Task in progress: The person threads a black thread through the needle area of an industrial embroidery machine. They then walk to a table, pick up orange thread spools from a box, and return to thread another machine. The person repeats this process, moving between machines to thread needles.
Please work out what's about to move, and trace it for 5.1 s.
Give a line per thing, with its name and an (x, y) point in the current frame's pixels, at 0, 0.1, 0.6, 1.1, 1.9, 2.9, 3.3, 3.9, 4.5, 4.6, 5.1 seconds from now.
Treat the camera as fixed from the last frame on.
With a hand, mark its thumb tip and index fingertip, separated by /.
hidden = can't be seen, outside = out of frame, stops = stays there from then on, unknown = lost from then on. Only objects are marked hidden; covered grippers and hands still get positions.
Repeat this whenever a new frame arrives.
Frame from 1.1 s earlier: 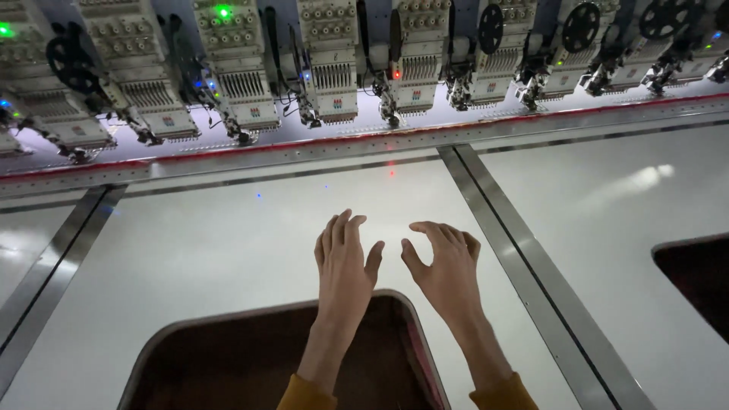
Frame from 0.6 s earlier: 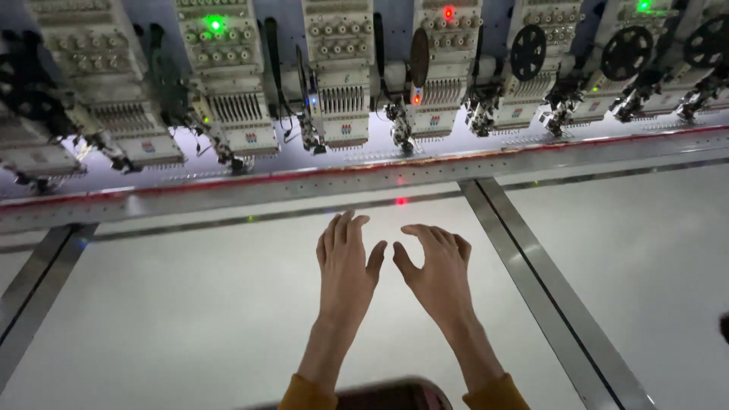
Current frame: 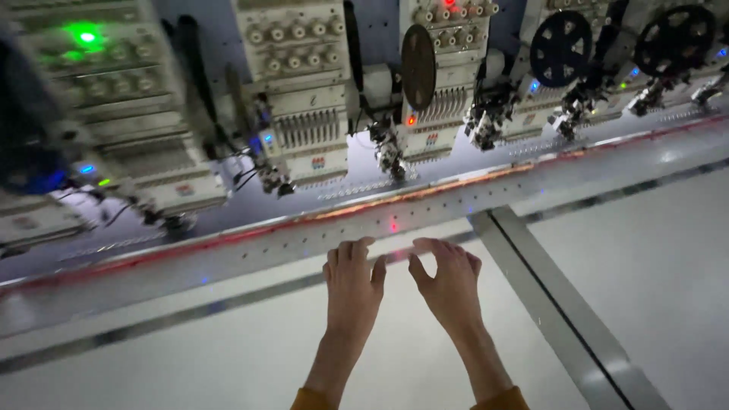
left hand: (383, 259)/(373, 245) (386, 239)/(379, 225) (400, 185)/(399, 181) (417, 171)/(413, 177) (407, 188)/(409, 190) (389, 169)/(395, 174) (411, 195)/(416, 190) (411, 177)/(413, 175) stops
right hand: (411, 257)/(414, 245) (418, 233)/(418, 226) (419, 179)/(423, 173) (425, 190)/(414, 190) (410, 174)/(415, 179) (410, 189)/(411, 192) (415, 171)/(416, 179) (425, 188)/(422, 177) (413, 173)/(409, 179) (413, 172)/(409, 178) (412, 160)/(400, 172)

